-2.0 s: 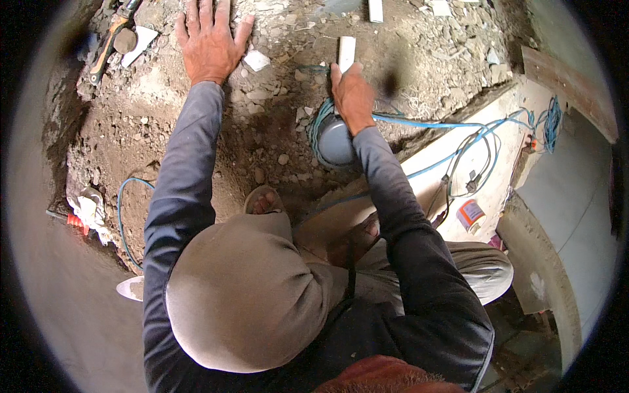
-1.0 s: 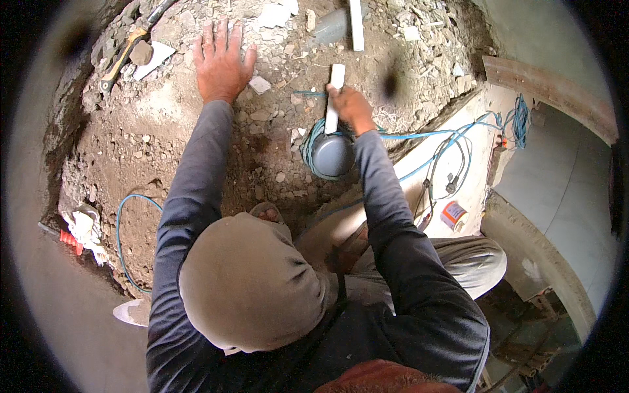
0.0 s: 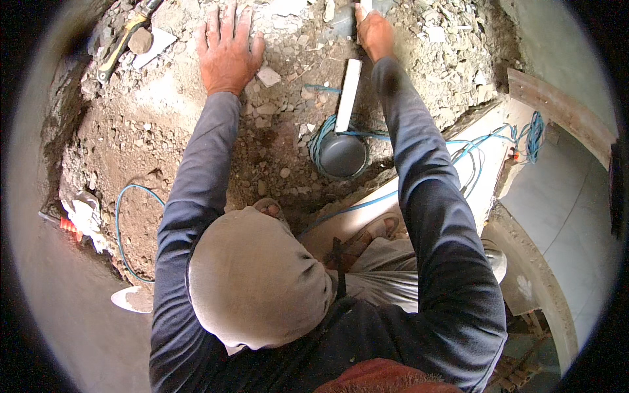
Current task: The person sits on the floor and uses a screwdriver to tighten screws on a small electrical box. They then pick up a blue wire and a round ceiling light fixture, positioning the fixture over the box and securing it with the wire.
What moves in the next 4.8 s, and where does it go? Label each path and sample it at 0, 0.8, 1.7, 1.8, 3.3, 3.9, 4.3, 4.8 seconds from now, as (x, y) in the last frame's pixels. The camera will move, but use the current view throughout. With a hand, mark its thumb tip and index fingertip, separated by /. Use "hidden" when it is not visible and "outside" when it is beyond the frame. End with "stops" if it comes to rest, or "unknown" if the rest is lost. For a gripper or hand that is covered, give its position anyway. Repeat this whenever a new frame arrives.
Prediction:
short white pipe: (348, 95) (348, 95) (353, 105) (363, 117) stops
long white pipe: (366, 8) outside (381, 34) stops
blue wire: (375, 136) (375, 136) (375, 136) (375, 136) (421, 142) (421, 140) (418, 131) (425, 143)
left hand: (262, 31)/(251, 8) (258, 34)/(250, 10) (264, 29)/(251, 7) (263, 30)/(248, 6) (312, 152)/(306, 147) (306, 147)/(304, 154) (294, 142)/(289, 141) (327, 124)/(323, 119)
right hand: (357, 6)/(368, 20) (363, 9)/(372, 26) (347, 106)/(358, 107) (371, 99)/(379, 97) (340, 146)/(346, 138) (348, 138)/(347, 138) (346, 148)/(345, 148) (357, 117)/(355, 116)

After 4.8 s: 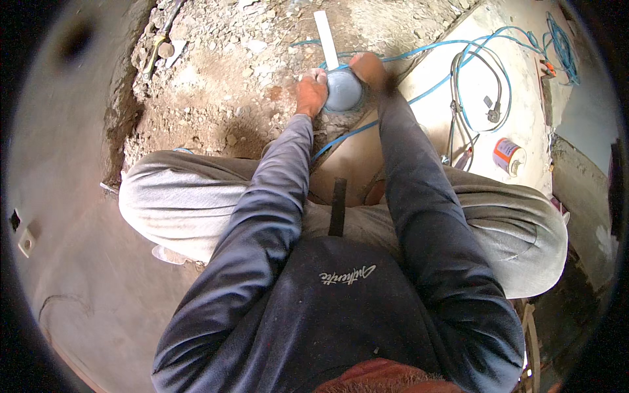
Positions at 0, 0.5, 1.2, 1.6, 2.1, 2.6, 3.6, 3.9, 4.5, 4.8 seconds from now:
short white pipe: (326, 39) (326, 39) (326, 39) (326, 39) (326, 39) (326, 39) (326, 39) (335, 30) (324, 14) (324, 13)
blue wire: (413, 52) (406, 40) (407, 42) (406, 43) (404, 41) (423, 42) (401, 44) stops
left hand: (327, 71)/(326, 70) (335, 66)/(334, 67) (331, 64)/(330, 67) (330, 65)/(327, 70) (327, 66)/(325, 65) (306, 50)/(293, 47) (285, 37)/(280, 43) (325, 28)/(322, 46) (333, 37)/(327, 52) (333, 33)/(329, 49)
right hand: (359, 63)/(361, 65) (343, 65)/(347, 64) (336, 63)/(342, 63) (332, 62)/(343, 65) (333, 62)/(344, 66) (348, 29)/(353, 29) (322, 27)/(322, 31) (331, 45)/(337, 43) (327, 56)/(338, 55) (326, 56)/(338, 54)

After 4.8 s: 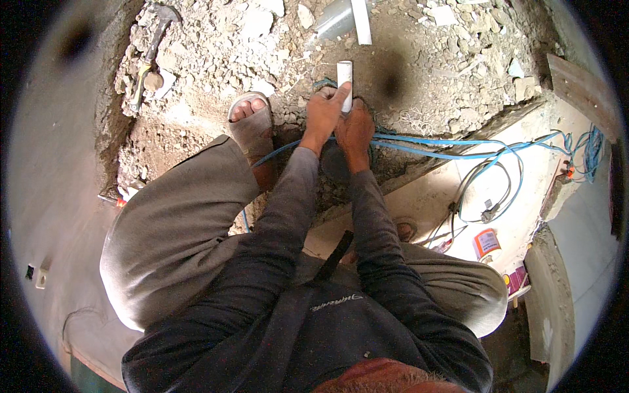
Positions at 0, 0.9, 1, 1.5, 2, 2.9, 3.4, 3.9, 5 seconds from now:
short white pipe: (345, 86) (353, 78) (353, 77) (347, 103) (347, 100) (348, 103) (350, 99) stops
long white pipe: (361, 21) (361, 21) (361, 21) (361, 21) (343, 11) outside outside (359, 30) hidden
blue wire: (423, 141) (423, 141) (423, 141) (423, 141) (423, 141) (423, 141) (423, 141) (423, 141) (366, 138)
left hand: (352, 88)/(342, 99) (364, 85)/(346, 94) (363, 86)/(343, 95) (362, 78)/(346, 87) (352, 78)/(339, 87) (353, 79)/(343, 86) (357, 79)/(341, 87) (356, 76)/(341, 87) (328, 121)/(311, 126)
right hand: (337, 107)/(351, 105) (342, 102)/(354, 103) (343, 100)/(352, 103) (376, 24)/(390, 26) (328, 9)/(345, 18) (330, 9)/(347, 18) (333, 7)/(347, 17) (343, 10)/(356, 28) (383, 128)/(383, 120)

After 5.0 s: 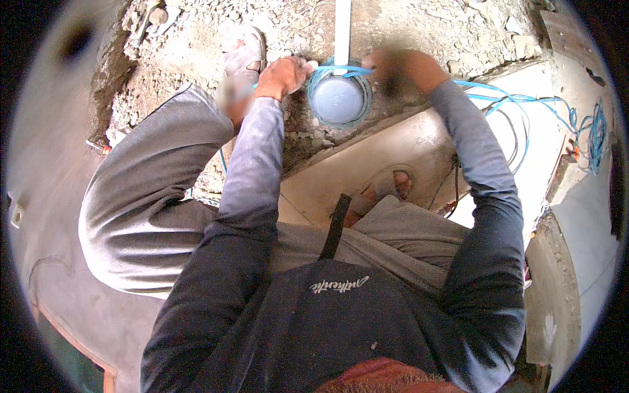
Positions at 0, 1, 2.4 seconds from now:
blue wire: (359, 71) (426, 68) (399, 62)
left hand: (321, 62)/(304, 71) (309, 90)/(306, 92) (320, 83)/(321, 86)
right hand: (378, 72)/(379, 66) (334, 79)/(340, 76) (328, 73)/(337, 78)

